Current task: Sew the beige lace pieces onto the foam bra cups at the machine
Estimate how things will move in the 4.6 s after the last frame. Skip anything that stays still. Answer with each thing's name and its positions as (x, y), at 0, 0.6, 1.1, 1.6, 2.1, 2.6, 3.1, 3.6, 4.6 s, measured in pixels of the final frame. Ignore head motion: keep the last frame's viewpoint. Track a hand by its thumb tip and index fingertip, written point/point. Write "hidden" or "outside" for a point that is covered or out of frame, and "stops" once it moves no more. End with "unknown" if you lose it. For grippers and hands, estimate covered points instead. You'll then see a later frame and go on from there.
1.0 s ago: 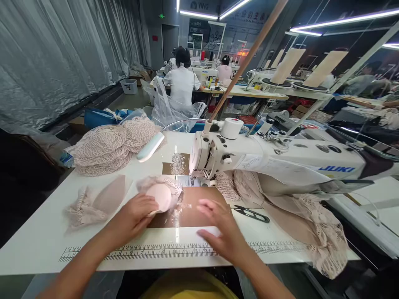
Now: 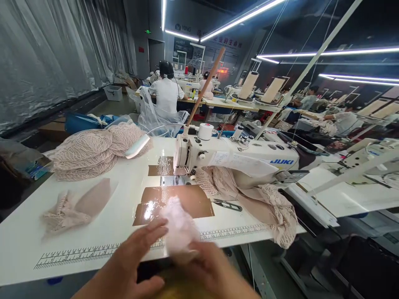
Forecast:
foam bra cup with beige lace: (180, 231) (176, 262) (174, 249) (172, 243) (172, 218) (177, 217) (165, 236) (164, 239) (168, 241)
left hand: (152, 274)/(164, 235) (153, 270)/(167, 261) (164, 228)/(158, 249) (165, 218)/(156, 240) (146, 218)/(172, 212) (143, 253)/(150, 225) (162, 235)/(166, 231) (162, 225)/(163, 231) (165, 223)/(164, 233)
right hand: (179, 277)/(177, 274) (191, 236)/(192, 239) (177, 243)/(175, 221) (184, 230)/(184, 243) (185, 214)/(186, 227) (180, 215)/(181, 215) (169, 223)/(172, 228) (168, 226)/(172, 231) (169, 227)/(169, 225)

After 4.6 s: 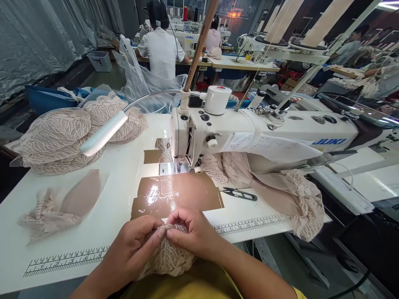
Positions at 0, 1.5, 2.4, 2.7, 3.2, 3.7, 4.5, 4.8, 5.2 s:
foam bra cup with beige lace: (167, 252) (166, 248) (169, 251) (177, 250) (126, 179) (156, 186) (161, 178) (158, 182) (161, 182)
left hand: (162, 231)/(162, 241) (167, 227)/(168, 223) (174, 224)/(171, 235) (180, 226)/(177, 235) (126, 176)/(121, 180) (182, 190)/(177, 201) (172, 179)/(179, 177) (157, 239)/(170, 235) (174, 176)/(182, 175)
right hand: (169, 233)/(169, 229) (175, 225)/(171, 217) (177, 225)/(175, 227) (180, 223)/(181, 227) (211, 186)/(208, 191) (187, 190)/(186, 195) (189, 183)/(178, 175) (192, 178)/(182, 177) (190, 184)/(182, 182)

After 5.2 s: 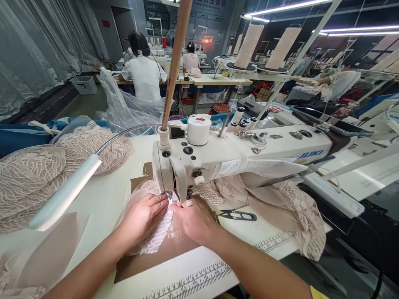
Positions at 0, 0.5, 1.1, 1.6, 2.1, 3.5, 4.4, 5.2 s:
foam bra cup with beige lace: (150, 218) (149, 213) (117, 228) (103, 235) (103, 235) (70, 245) (50, 256) (50, 256)
foam bra cup with beige lace: (37, 261) (37, 261) (37, 261) outside (130, 294) (353, 251) outside (165, 283)
left hand: (165, 209)/(173, 204) (162, 203)/(165, 207) (126, 227)/(124, 204) outside outside/(122, 296) (92, 273)/(88, 240) outside/(156, 264) (126, 284)/(151, 251)
right hand: (184, 214)/(175, 212) (185, 214)/(172, 206) (180, 209)/(170, 203) (167, 232)/(161, 219) (150, 274)/(155, 258) (256, 281)/(248, 268) outside (182, 277)/(194, 282)

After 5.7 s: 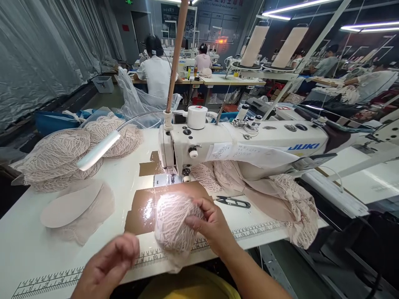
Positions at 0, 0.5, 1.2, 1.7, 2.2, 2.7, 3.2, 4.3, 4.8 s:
foam bra cup with beige lace: (176, 226) (168, 252) (167, 254) (167, 252) (108, 193) (147, 198) (150, 194) (148, 184) (156, 222)
left hand: (137, 255)/(135, 243) (166, 253)/(167, 250) (165, 230)/(161, 242) (170, 228)/(162, 243) (113, 184)/(110, 189) (165, 200)/(168, 207) (168, 193)/(174, 191) (158, 185)/(164, 176) (158, 194)/(162, 184)
right hand: (184, 222)/(187, 216) (170, 229)/(175, 238) (171, 224)/(169, 224) (170, 228)/(174, 231) (192, 199)/(190, 198) (182, 197)/(175, 198) (180, 193)/(174, 192) (186, 194)/(174, 186) (184, 204)/(172, 204)

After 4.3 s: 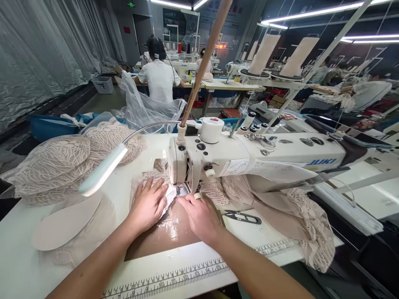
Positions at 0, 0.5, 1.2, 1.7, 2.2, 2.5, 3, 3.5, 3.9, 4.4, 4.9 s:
foam bra cup with beige lace: (152, 197) (162, 243) (161, 239) (168, 244) (164, 234) (160, 231) (155, 220) (154, 221) (155, 221) (154, 222) (151, 224)
left hand: (162, 198)/(168, 188) (163, 210)/(166, 197) (146, 202)/(145, 202) (175, 218)/(179, 205) (170, 209)/(177, 196) (164, 204)/(176, 195) (172, 220)/(169, 228) (172, 227)/(180, 224) (176, 230)/(184, 223) (175, 227)/(183, 223) (165, 221)/(179, 209)
right hand: (192, 209)/(179, 199) (190, 220)/(178, 221) (189, 217)/(179, 218) (191, 214)/(181, 207) (189, 211)/(182, 206) (189, 211)/(182, 208) (195, 208)/(187, 212) (199, 237)/(187, 233) (200, 237)/(186, 232) (201, 231)/(188, 227) (200, 232)/(190, 231)

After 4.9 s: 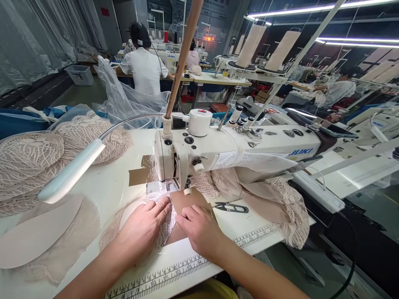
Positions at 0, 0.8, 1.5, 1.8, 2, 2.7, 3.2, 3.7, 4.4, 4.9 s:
foam bra cup with beige lace: (140, 223) (139, 213) (135, 196) (135, 193) (134, 192) (147, 221) (146, 221) (144, 212) (144, 210) (144, 208)
left hand: (155, 219)/(170, 206) (154, 206)/(168, 196) (159, 203)/(169, 198) (157, 195)/(170, 194) (155, 193)/(169, 191) (155, 200)/(157, 200) (161, 208)/(168, 200) (158, 202)/(159, 201) (161, 210)/(170, 202) (162, 206)/(170, 198)
right hand: (191, 226)/(182, 227) (183, 217)/(178, 218) (181, 206)/(173, 204) (182, 203)/(168, 194) (181, 203)/(169, 196) (181, 199)/(173, 197) (177, 203)/(171, 201) (174, 214)/(171, 214) (178, 207)/(174, 208) (178, 203)/(170, 198)

